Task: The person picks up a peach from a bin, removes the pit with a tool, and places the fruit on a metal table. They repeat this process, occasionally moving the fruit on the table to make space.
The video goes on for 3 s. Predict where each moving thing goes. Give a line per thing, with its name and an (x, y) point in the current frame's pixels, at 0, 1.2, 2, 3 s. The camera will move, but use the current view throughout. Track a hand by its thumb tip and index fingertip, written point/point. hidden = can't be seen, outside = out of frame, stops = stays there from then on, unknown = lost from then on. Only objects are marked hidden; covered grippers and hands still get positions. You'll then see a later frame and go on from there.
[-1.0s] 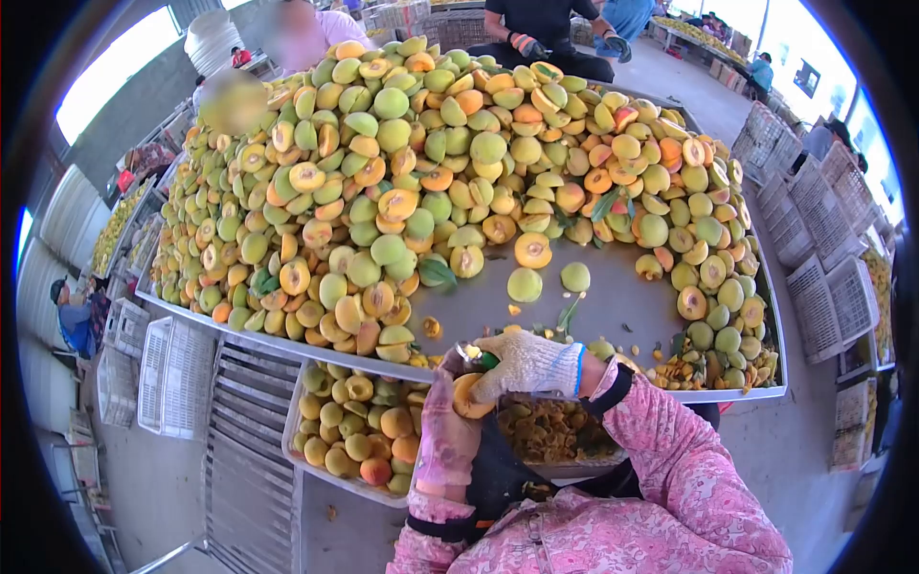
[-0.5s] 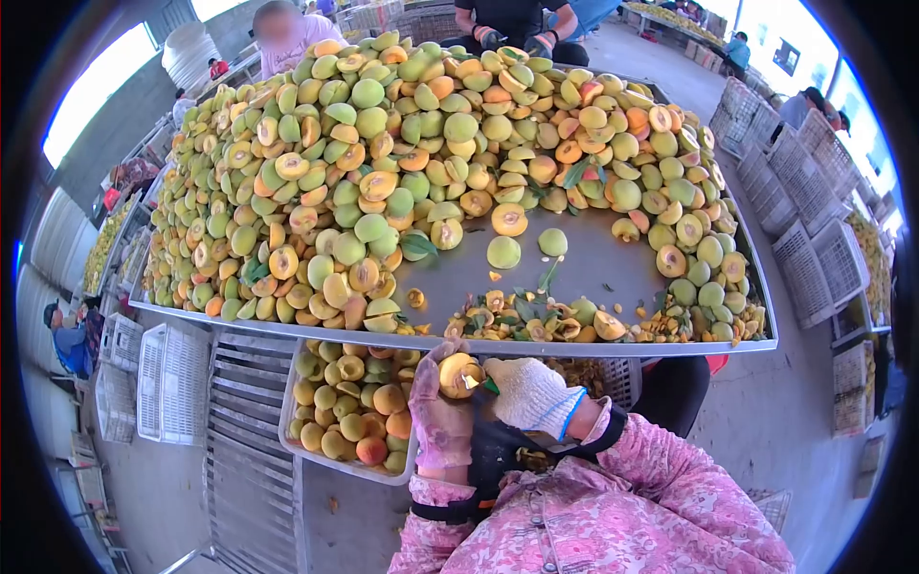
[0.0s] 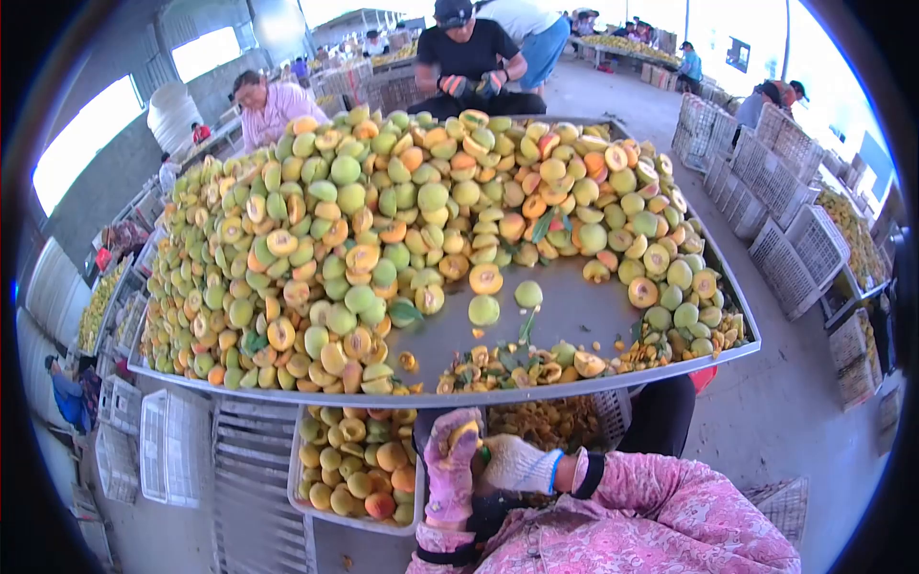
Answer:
yellow peach half: (462, 438) (464, 442) (438, 475) (388, 452)
green-handled pitting tool: (482, 455) hidden (596, 333) (596, 333)
left hand: (472, 432)/(470, 421) (438, 430)/(450, 418) (423, 466)/(420, 449) (372, 451)/(377, 437)
right hand: (475, 482)/(476, 469) (606, 383)/(607, 362) (596, 385)/(591, 379) (578, 390)/(576, 374)

